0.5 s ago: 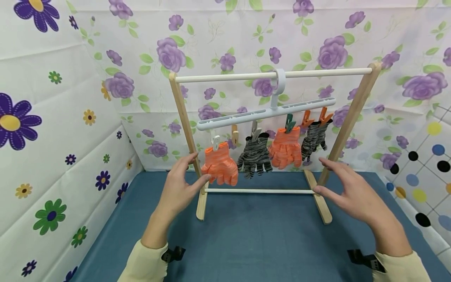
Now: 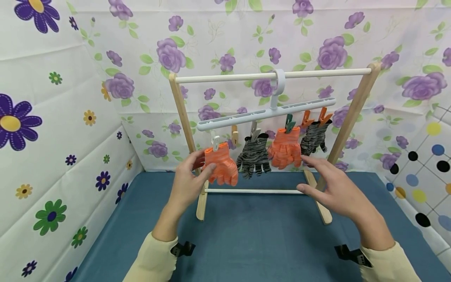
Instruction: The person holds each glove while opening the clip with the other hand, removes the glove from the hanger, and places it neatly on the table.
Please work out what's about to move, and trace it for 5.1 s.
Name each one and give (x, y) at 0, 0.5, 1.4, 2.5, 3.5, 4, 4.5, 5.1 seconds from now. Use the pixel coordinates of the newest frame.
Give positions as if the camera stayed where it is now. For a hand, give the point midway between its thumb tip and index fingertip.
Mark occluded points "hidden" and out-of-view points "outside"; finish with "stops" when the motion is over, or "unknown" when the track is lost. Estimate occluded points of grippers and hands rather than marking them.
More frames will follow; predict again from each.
orange knit glove: (221, 164) (221, 165) (219, 169) (220, 175) (218, 177) (209, 181) (202, 183) (193, 188)
left hand: (211, 157) (211, 156) (209, 155) (210, 158) (209, 162) (200, 165) (193, 168) (184, 173)
right hand: (294, 171) (272, 169) (227, 154) (209, 137) stops

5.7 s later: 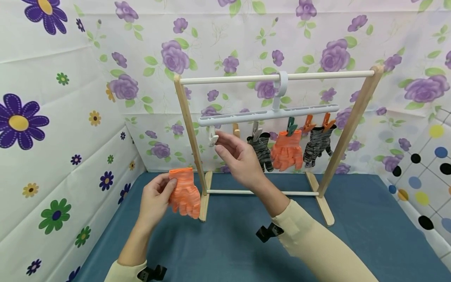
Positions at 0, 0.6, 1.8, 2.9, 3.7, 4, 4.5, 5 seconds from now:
orange knit glove: (185, 193) (172, 196) (152, 215) (143, 240) (140, 244) stops
left hand: (176, 177) (163, 181) (147, 194) (145, 215) (146, 212) (158, 202) (181, 186) (208, 174)
right hand: (214, 140) (219, 149) (247, 170) (274, 176) (281, 172) (281, 168) (281, 161) (275, 153)

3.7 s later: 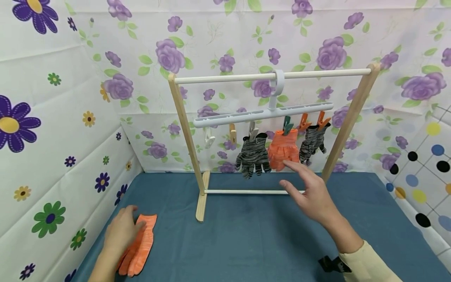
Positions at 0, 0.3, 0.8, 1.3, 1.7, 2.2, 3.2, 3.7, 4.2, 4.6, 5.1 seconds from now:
black and gray knit glove: (253, 155) (253, 155) (253, 155) (253, 155) (253, 155) (253, 155) (254, 164) (253, 165) (252, 166) stops
left hand: (143, 213) (155, 203) (177, 186) (204, 174) (225, 164) (239, 155) (244, 147) stops
right hand: (278, 172) (278, 168) (278, 160) (272, 153) (266, 144) (258, 136) (252, 129) stops

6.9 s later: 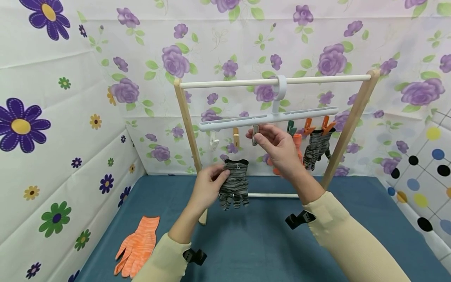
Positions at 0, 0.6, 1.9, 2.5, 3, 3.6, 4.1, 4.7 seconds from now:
black and gray knit glove: (235, 184) (225, 189) (207, 197) (197, 203) (190, 209) (183, 220) (180, 230) (181, 238)
left hand: (227, 172) (218, 175) (200, 181) (191, 186) (183, 190) (178, 199) (177, 207) (178, 215)
right hand: (251, 132) (250, 131) (255, 137) (260, 144) (267, 157) (275, 171) (280, 179) (287, 184)

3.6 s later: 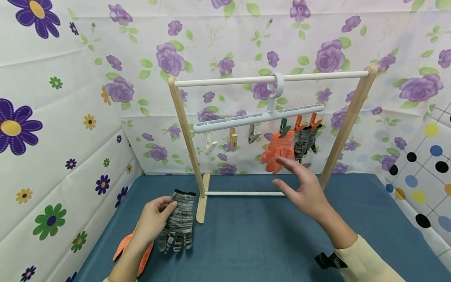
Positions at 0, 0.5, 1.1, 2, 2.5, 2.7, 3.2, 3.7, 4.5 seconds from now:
black and gray knit glove: (178, 222) (178, 230) (178, 239) (180, 242) stops
left hand: (175, 198) (174, 207) (176, 215) (173, 220) (172, 219) (171, 217) (174, 208) (187, 195) (214, 178)
right hand: (272, 170) (277, 178) (285, 183) (295, 185) (300, 184) (301, 183) (305, 180) (307, 175) (308, 166)

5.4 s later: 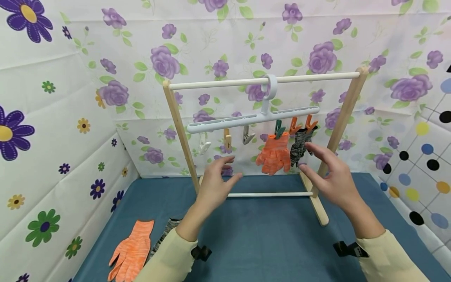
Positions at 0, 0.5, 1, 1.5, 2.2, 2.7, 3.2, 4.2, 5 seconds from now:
orange knit glove: (274, 154) (274, 154) (274, 154) (277, 154) (278, 161) (279, 165) (279, 167) (278, 167) (275, 170)
left hand: (237, 165) (251, 155) (263, 146) (270, 145) (269, 148) (271, 151) (271, 152) (270, 152) (269, 155)
right hand: (299, 156) (294, 150) (292, 146) (289, 142) (282, 138) (278, 132) (274, 129) stops

